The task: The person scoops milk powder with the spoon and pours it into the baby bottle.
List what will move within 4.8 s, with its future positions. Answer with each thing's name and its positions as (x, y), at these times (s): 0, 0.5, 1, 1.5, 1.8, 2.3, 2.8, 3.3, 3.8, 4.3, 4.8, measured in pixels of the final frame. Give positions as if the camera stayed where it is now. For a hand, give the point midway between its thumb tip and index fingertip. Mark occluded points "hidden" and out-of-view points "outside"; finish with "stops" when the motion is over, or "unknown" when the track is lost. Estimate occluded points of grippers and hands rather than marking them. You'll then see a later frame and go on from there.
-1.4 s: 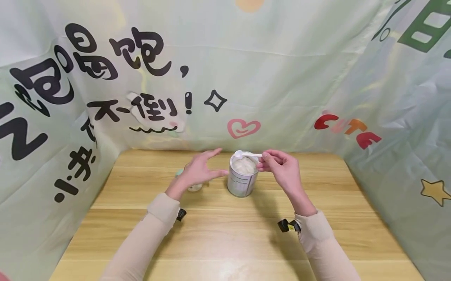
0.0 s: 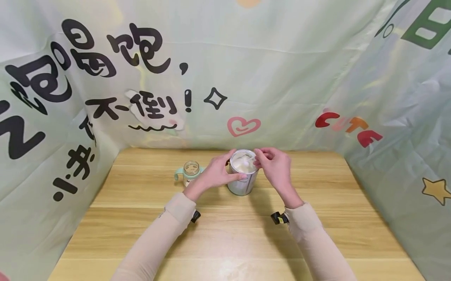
white plastic measuring spoon: (251, 162) (247, 163) (243, 163) (242, 161) (243, 161) (238, 166) (241, 162) (247, 158) stops
right hand: (259, 152) (252, 154) (248, 158) (249, 155) (250, 155) (244, 165) (248, 158) (259, 151) (267, 151) stops

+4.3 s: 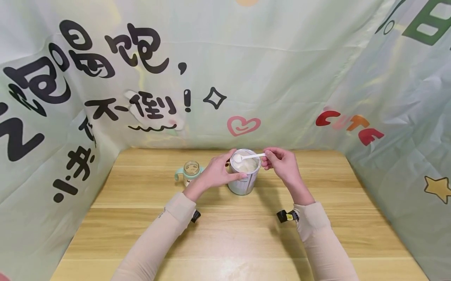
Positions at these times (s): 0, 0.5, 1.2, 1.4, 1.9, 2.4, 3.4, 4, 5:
white plastic measuring spoon: (249, 157) (248, 154) (239, 152) (233, 152) (217, 153) (209, 156) (202, 160) (201, 161) (201, 164)
left hand: (244, 162) (244, 162) (231, 158) (222, 157) (207, 159) (198, 164) (195, 170) stops
right hand: (269, 151) (268, 150) (258, 147) (253, 147) (235, 149) (227, 151) (215, 155) (214, 158) (214, 164)

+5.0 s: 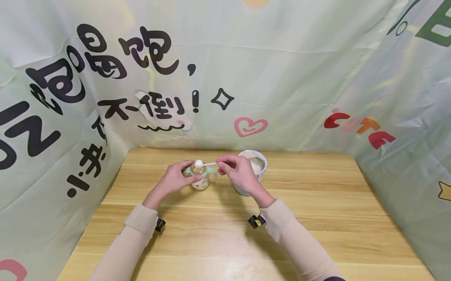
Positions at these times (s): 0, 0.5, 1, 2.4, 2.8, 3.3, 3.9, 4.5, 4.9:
white plastic measuring spoon: (208, 164) (207, 164) (206, 163) (218, 156) (229, 152) (246, 151) (261, 152) (262, 156) (258, 160)
left hand: (202, 170) (201, 170) (201, 170) (204, 166) (209, 164) (223, 160) (239, 160) (248, 164) (250, 164)
right hand: (220, 164) (221, 165) (221, 166) (234, 155) (246, 150) (263, 148) (278, 150) (277, 153) (268, 157)

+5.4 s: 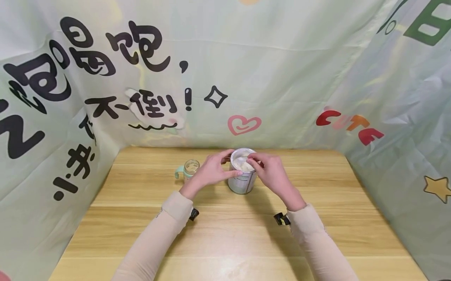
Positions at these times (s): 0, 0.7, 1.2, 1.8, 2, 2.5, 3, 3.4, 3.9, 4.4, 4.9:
right hand: (251, 160) (247, 167) (254, 160) (260, 153) (262, 152) (257, 156) (252, 163) (251, 163) (253, 160) (257, 154) (261, 150)

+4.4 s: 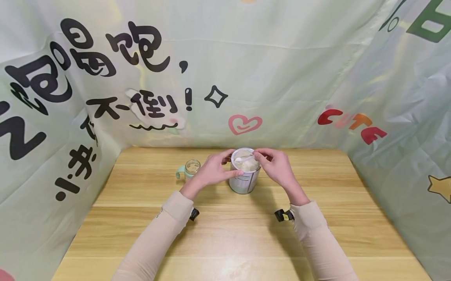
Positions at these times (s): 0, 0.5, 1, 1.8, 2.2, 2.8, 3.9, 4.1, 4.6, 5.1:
white plastic measuring spoon: (248, 158) (250, 156) (251, 156) (250, 150) (240, 147) (225, 149) (206, 156) (204, 157) (202, 159) (201, 162)
left hand: (245, 162) (245, 162) (245, 162) (243, 161) (230, 155) (211, 157) (199, 166) stops
right hand: (258, 154) (262, 150) (264, 149) (268, 146) (258, 143) (242, 144) (218, 150) (216, 152) (213, 156) (213, 159)

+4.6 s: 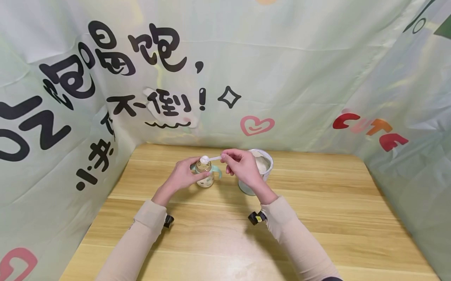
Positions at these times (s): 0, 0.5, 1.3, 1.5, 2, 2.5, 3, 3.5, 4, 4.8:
white plastic measuring spoon: (213, 158) (212, 161) (211, 161) (211, 161) (210, 160) (213, 158) (225, 153) (245, 150) (258, 152) (265, 157)
left hand: (210, 166) (210, 166) (210, 167) (210, 166) (209, 166) (209, 165) (215, 161) (227, 157) (243, 159) (253, 163)
right hand: (224, 156) (224, 158) (225, 161) (225, 161) (225, 160) (227, 158) (240, 151) (263, 146) (277, 147) (281, 154)

